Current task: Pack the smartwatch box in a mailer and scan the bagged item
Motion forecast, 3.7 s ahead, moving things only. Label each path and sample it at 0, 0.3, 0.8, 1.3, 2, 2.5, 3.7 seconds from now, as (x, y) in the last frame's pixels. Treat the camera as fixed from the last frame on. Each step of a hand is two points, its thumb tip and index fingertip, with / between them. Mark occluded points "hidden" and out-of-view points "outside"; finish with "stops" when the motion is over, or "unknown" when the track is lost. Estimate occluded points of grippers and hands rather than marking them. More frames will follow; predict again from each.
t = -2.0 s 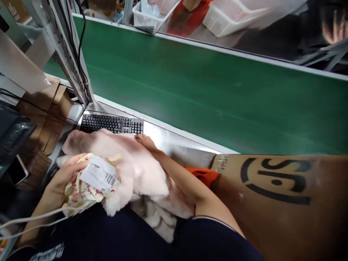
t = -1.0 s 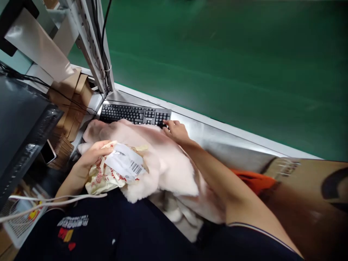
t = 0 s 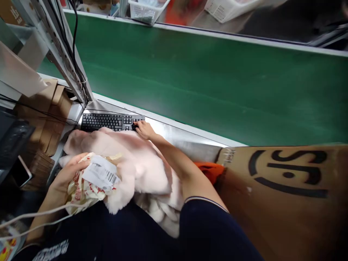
right hand: (137, 128)/(135, 124) (143, 133)/(139, 131) (138, 136)/(136, 135) (140, 135)/(137, 133) (138, 128)/(135, 124) (143, 128)/(139, 124) (146, 133)/(142, 128)

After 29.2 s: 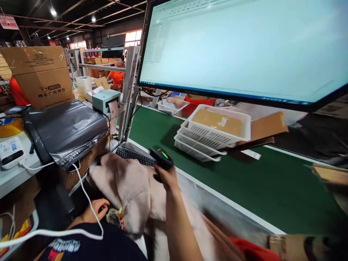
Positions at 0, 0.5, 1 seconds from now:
crumpled printed plastic bag with barcode label: (115, 217) (115, 217) (113, 210)
black handheld barcode scanner: (162, 158) (132, 131) outside
left hand: (107, 210)/(110, 207) (94, 209)/(96, 207) (112, 209)/(114, 202)
right hand: (143, 156)/(148, 153) (126, 135)/(129, 137) outside

